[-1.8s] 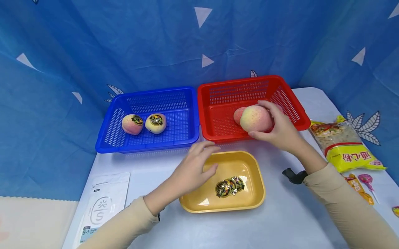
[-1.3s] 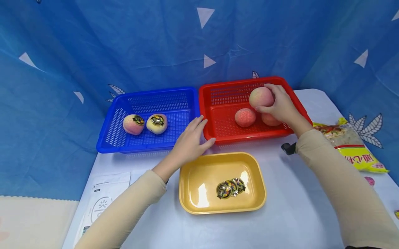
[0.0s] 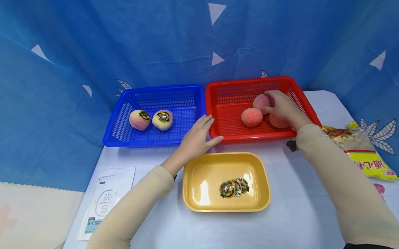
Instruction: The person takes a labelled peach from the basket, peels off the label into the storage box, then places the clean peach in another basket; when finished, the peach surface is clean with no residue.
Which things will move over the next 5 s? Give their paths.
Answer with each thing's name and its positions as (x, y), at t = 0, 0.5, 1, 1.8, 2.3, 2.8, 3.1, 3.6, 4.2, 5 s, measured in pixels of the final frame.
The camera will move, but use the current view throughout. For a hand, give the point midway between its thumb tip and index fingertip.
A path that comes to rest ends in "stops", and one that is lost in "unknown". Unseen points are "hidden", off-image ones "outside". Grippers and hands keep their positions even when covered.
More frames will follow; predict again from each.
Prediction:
left hand: (218, 128) (194, 127) (135, 125) (124, 129) unknown
right hand: (264, 99) (258, 97) (205, 106) (163, 118) (164, 118) (164, 119) (163, 118) (159, 121) (159, 124) (166, 120)

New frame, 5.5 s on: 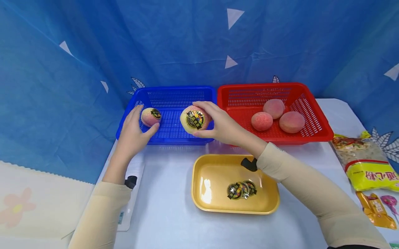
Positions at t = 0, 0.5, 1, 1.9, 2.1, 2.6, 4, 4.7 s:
pink and yellow peach: (195, 120) (206, 125) (215, 125) (227, 127) (233, 127) (245, 130) (254, 104) (246, 109)
black and gold sticker label: (195, 120) (205, 126) (213, 129) (222, 133) (224, 144) (234, 187) (234, 190) (234, 190)
left hand: (149, 114) (200, 124) (210, 129) (221, 135) (223, 146) (233, 187) (228, 129) (229, 131)
right hand: (191, 119) (203, 124) (210, 126) (223, 128) (229, 128) (242, 130) (253, 102) (243, 106)

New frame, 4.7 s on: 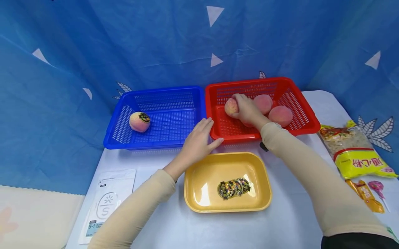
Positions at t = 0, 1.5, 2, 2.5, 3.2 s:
left hand: (218, 130) (204, 131) (157, 131) (126, 131) (124, 133)
right hand: (232, 104) (232, 105) (214, 112) (178, 111) (147, 105)

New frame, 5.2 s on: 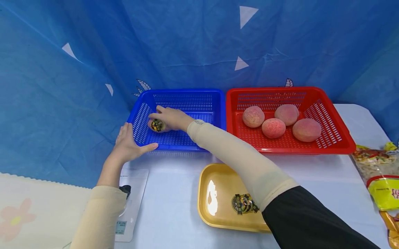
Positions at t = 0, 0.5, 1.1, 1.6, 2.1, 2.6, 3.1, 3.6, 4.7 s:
pink and yellow peach: (158, 124) (165, 125) (168, 123) (181, 116) (212, 123) (226, 128) (233, 132) (236, 134) (263, 136)
black and gold sticker label: (157, 125) (160, 125) (163, 121) (177, 112) (211, 122) (226, 127) (231, 134) (235, 137) (239, 200)
right hand: (153, 125) (158, 126) (160, 124) (172, 116) (204, 122) (219, 128) (225, 132) (227, 133) (258, 135)

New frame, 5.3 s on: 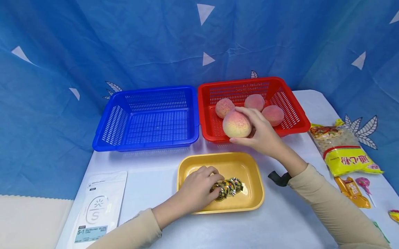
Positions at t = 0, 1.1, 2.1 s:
pink and yellow peach: (237, 124) (219, 120) (220, 125)
left hand: (221, 185) (211, 130) unknown
right hand: (233, 125) (216, 120) (219, 123)

